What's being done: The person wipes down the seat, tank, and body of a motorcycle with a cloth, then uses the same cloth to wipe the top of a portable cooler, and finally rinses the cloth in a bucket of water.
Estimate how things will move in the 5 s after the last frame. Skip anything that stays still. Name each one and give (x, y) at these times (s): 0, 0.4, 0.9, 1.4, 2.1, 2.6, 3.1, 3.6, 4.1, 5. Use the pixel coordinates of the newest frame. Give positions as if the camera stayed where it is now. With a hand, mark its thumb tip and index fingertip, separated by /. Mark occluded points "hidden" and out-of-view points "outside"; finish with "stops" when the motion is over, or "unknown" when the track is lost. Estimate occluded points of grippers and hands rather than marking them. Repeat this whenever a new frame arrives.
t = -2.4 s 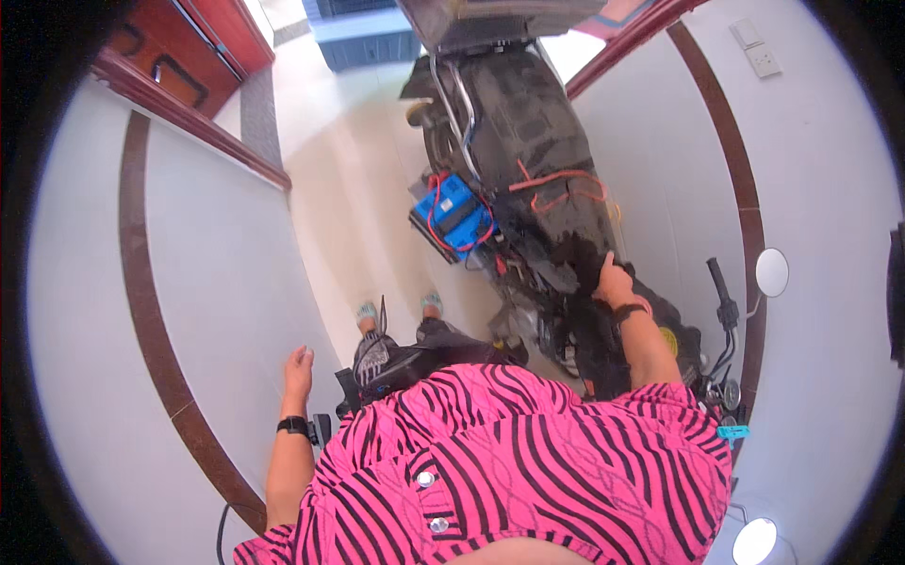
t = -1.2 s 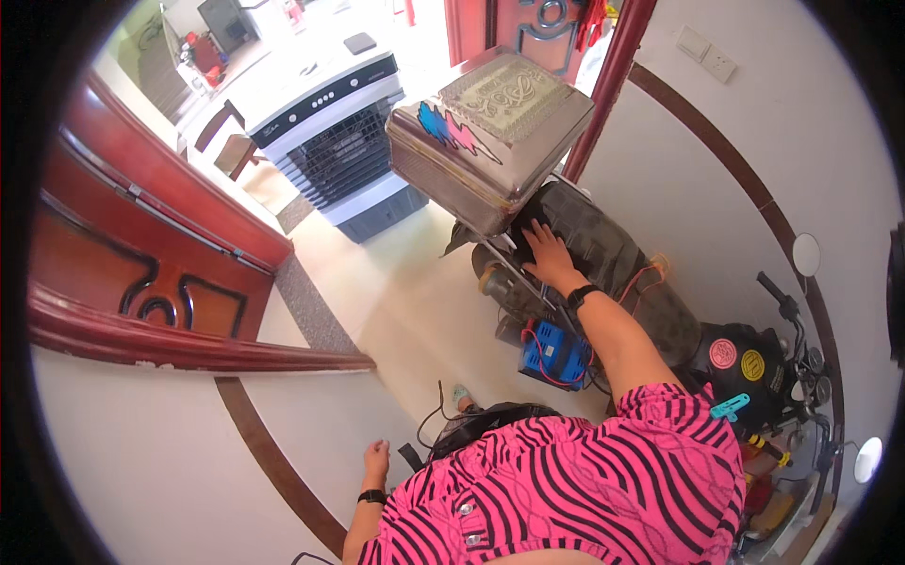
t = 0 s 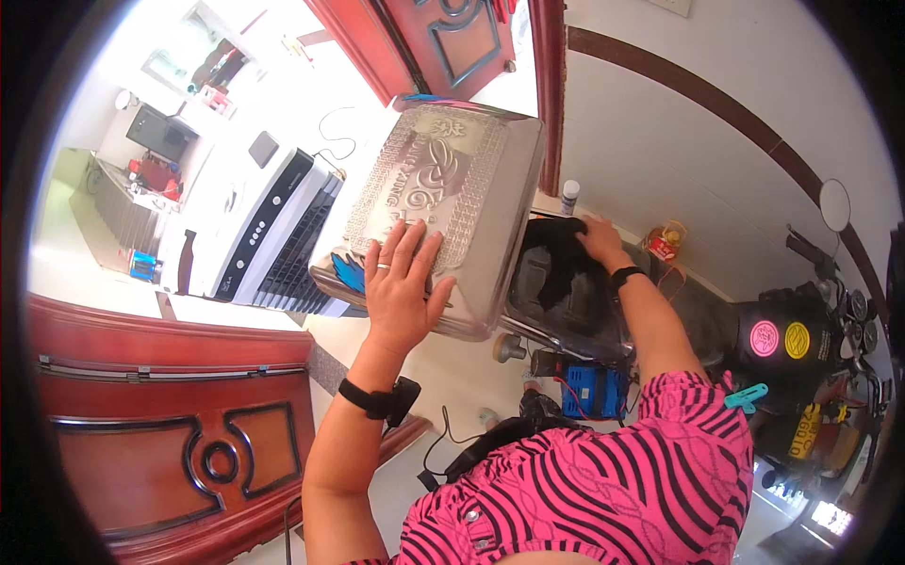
black cloth: (560, 251) (546, 247) (554, 269) (602, 268) (599, 260) (588, 276) (596, 379) (574, 365) (603, 374) (592, 384)
left hand: (448, 277)/(437, 236) (447, 269)/(441, 226) (465, 236)/(459, 201) (485, 207)/(473, 177) (485, 210)/(469, 177) (455, 221)/(450, 189) (447, 218)/(447, 186) stops
right hand: (576, 235)/(581, 220) (543, 245)/(555, 212) (542, 328)/(547, 274) (625, 269)/(631, 240) (608, 293)/(603, 255) (607, 304)/(593, 279) (608, 389)/(596, 364) (587, 383)/(575, 362) (604, 404)/(602, 368) (593, 404)/(590, 383)

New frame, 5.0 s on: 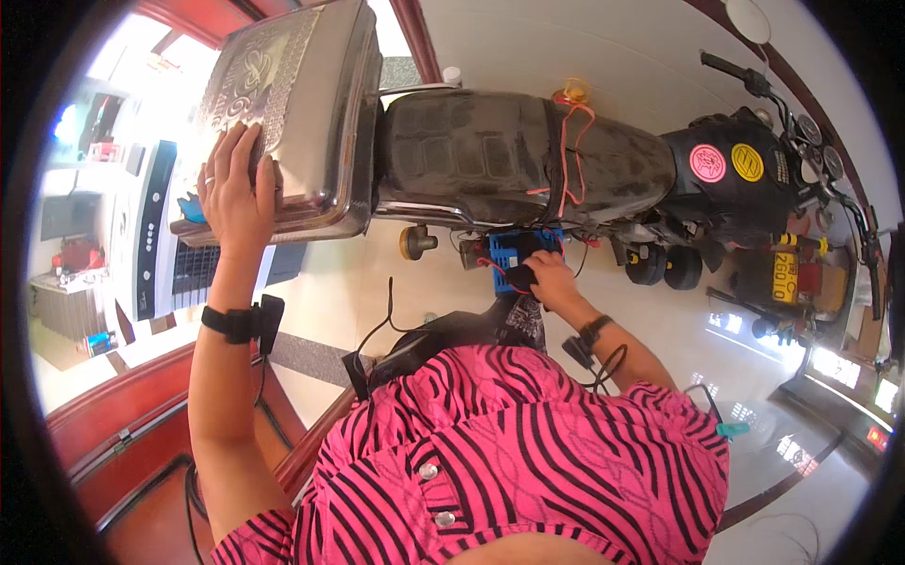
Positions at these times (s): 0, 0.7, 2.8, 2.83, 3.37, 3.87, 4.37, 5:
black cloth: (526, 268) (499, 256) (535, 250) (535, 250) (536, 252) (634, 219) (582, 230) (617, 223)
left hand: (264, 157)/(254, 127) (270, 152)/(261, 120) (274, 150)/(266, 119) (274, 150)/(266, 119) (281, 144)/(273, 113) (269, 152)/(264, 119) stops
right hand: (534, 290)/(524, 268) (510, 280)/(493, 253) (528, 270)/(547, 240) (528, 269)/(548, 239) (531, 265)/(547, 240) (639, 213)/(644, 225) (598, 231)/(605, 235) (619, 216)/(614, 216)

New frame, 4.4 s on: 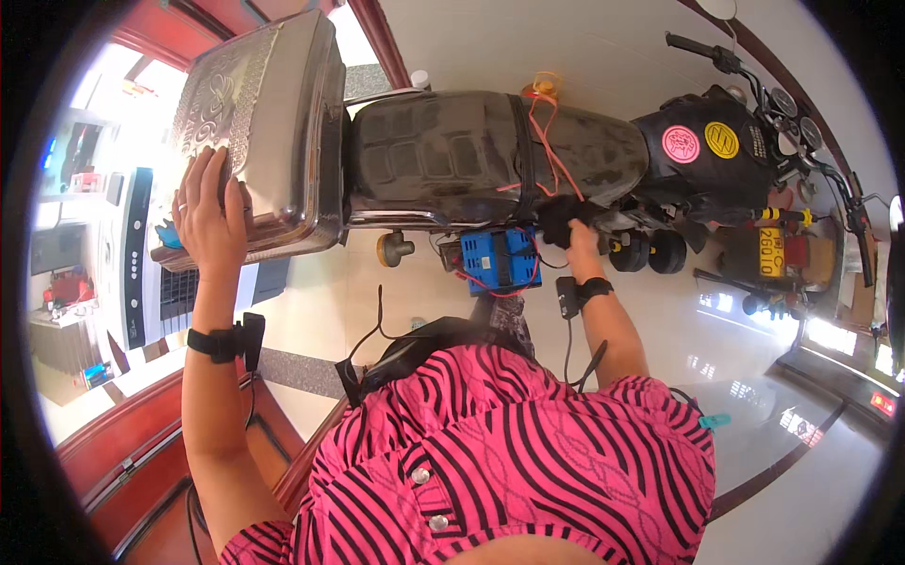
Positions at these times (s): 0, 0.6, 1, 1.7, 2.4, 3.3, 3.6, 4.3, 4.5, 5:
black cloth: (561, 219) (597, 209) (607, 193) (478, 126) (417, 114) (394, 130) (393, 186) (241, 180) (209, 206) (189, 260)
left hand: (232, 175)/(225, 144) (232, 173)/(225, 142) (227, 180)/(222, 148) (215, 191)/(210, 158) unknown
right hand: (577, 219)/(585, 223) (598, 202)/(593, 202) (616, 189)/(631, 187) (496, 131)/(492, 104) (378, 146)/(376, 115) (382, 196)/(383, 155) (402, 214)/(380, 194) (280, 198)/(225, 159) (249, 222)/(191, 192) (237, 270)/(171, 268)

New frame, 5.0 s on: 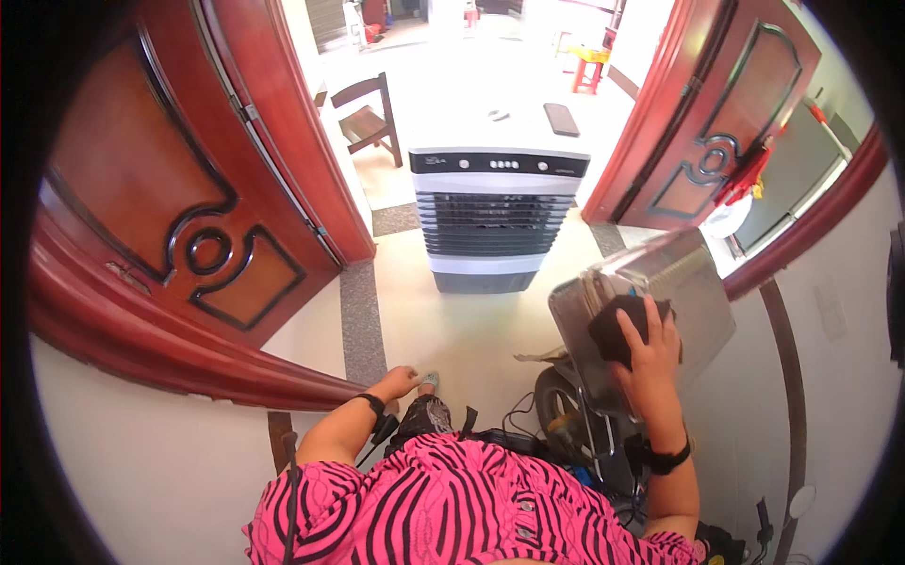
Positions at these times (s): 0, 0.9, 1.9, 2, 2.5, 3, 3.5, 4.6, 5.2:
black cloth: (622, 326) (441, 125) (467, 124) (462, 122) (454, 116) (442, 118) (470, 110) (476, 109) (489, 111)
white portable air cooler: (495, 198) (491, 162) (487, 195) (492, 189) (504, 179) (510, 178) (514, 189) (520, 211) (511, 186)
left hand: (422, 381)/(416, 376) (393, 232)/(395, 228) (313, 289)/(310, 296) (305, 275)/(303, 279) (350, 209)/(355, 208) (399, 183)/(402, 183) (371, 201)/(371, 201) (422, 166)/(451, 164) (382, 161)/(386, 160)
right hand: (618, 366)/(622, 315) (455, 138)/(446, 113) (464, 125)/(460, 108) (462, 124)/(461, 105) (448, 130)/(457, 110) (430, 132)/(440, 113) (468, 116)/(479, 103) (461, 118)/(483, 102) (479, 117)/(503, 104)

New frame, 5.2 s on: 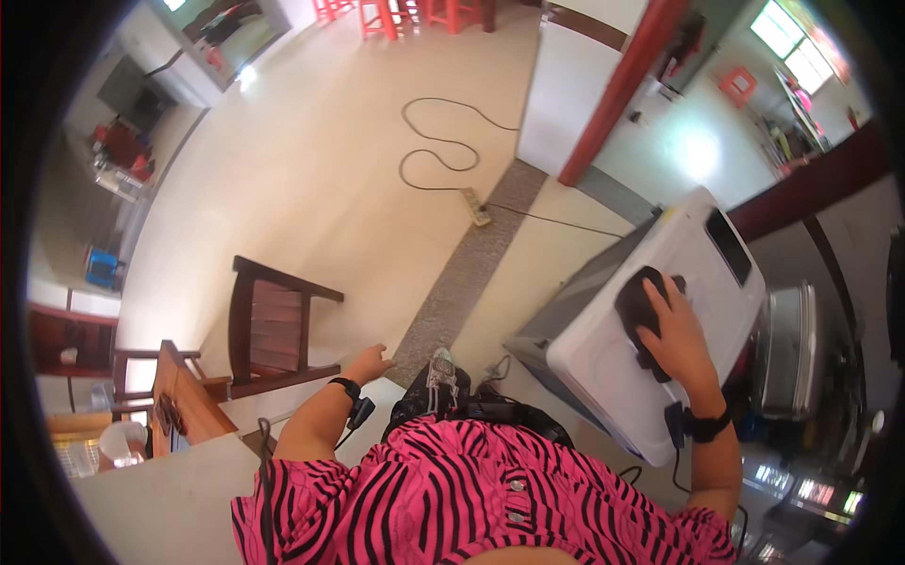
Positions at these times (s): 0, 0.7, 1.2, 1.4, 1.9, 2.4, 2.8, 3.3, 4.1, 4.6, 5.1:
black cloth: (643, 311) (695, 316) (618, 262) (517, 201) (348, 127) (277, 140) (238, 151) (205, 163) (148, 181) (124, 190) (78, 240)
left hand: (397, 365)/(386, 350) (321, 308)/(315, 298) (265, 276)/(259, 273) (262, 278)/(264, 283) (270, 292)/(278, 302) (239, 287)/(244, 296) (215, 260)/(218, 265) (200, 283)/(208, 288) (150, 277)/(154, 286) (130, 303)/(135, 307) (77, 246)/(77, 252)
right hand: (644, 334)/(651, 284) (679, 330)/(706, 291) (624, 252)/(633, 251) (531, 198)/(535, 197) (346, 129)/(342, 128) (339, 128)/(344, 129) (274, 136)/(276, 139) (205, 161)/(205, 164) (176, 173)/(178, 173) (123, 191)/(122, 194) (78, 241)/(76, 243)

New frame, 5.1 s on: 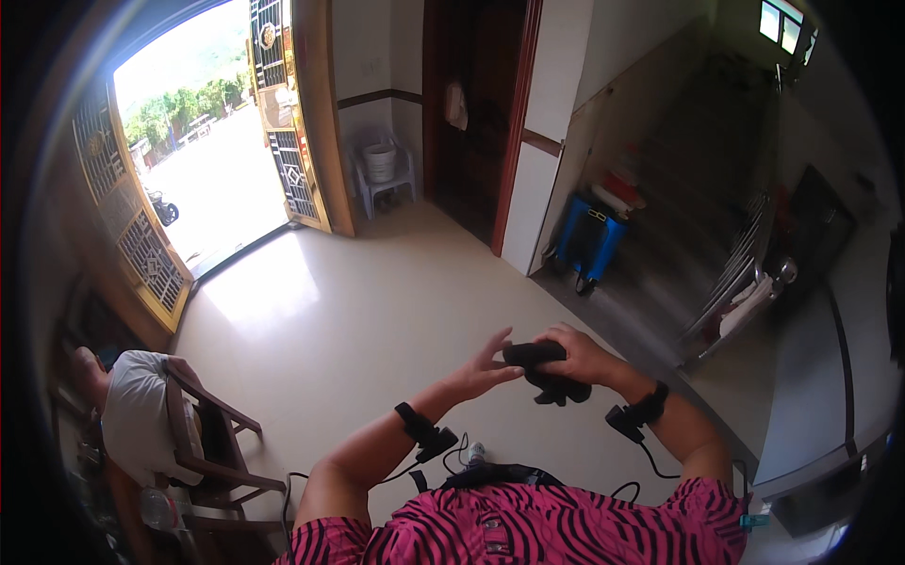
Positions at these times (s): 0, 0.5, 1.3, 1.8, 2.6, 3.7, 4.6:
black cloth: (546, 370) (376, 292) (381, 221) (375, 197) (395, 154) (435, 149) (402, 136)
dark red wooden door: (474, 120) (474, 120) (474, 120) (474, 120) (504, 78) (525, 118) (530, 120)
left hand: (519, 373)/(509, 335) (378, 287)/(378, 281) (383, 214)/(385, 218) (375, 191)/(378, 196) (397, 151)/(397, 154) (439, 147)/(437, 151) (406, 134)/(404, 138)
right hand: (542, 372)/(537, 346) (408, 263)/(395, 250) (475, 149)/(478, 151) (449, 123)/(452, 124) (455, 92)/(460, 88) (485, 114)/(492, 108) (496, 112)/(504, 109)

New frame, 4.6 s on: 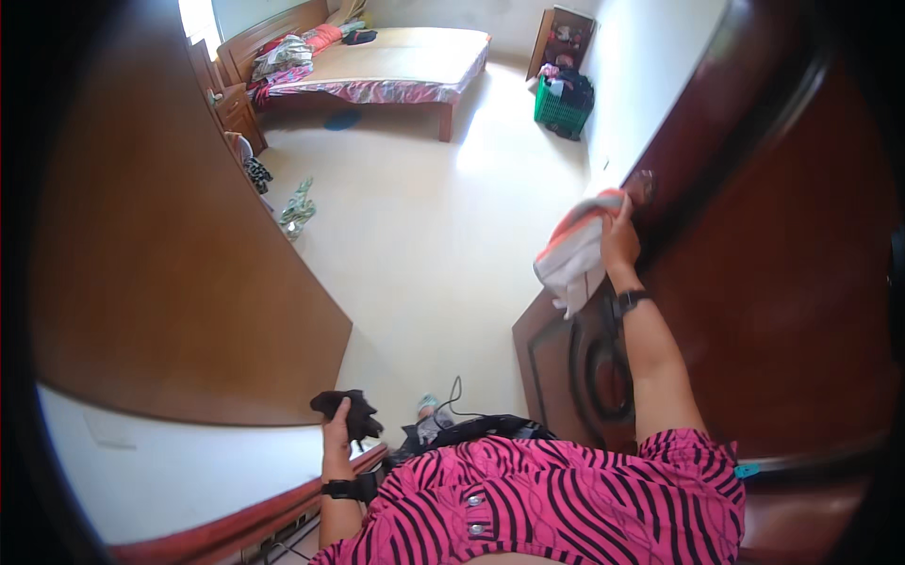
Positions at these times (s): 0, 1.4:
black cloth: (349, 414) (375, 331)
dark red wooden door: (721, 282) (747, 442)
left hand: (354, 403)/(356, 401) (380, 324)/(381, 325)
right hand: (609, 220)/(632, 201) (709, 360)/(736, 348)

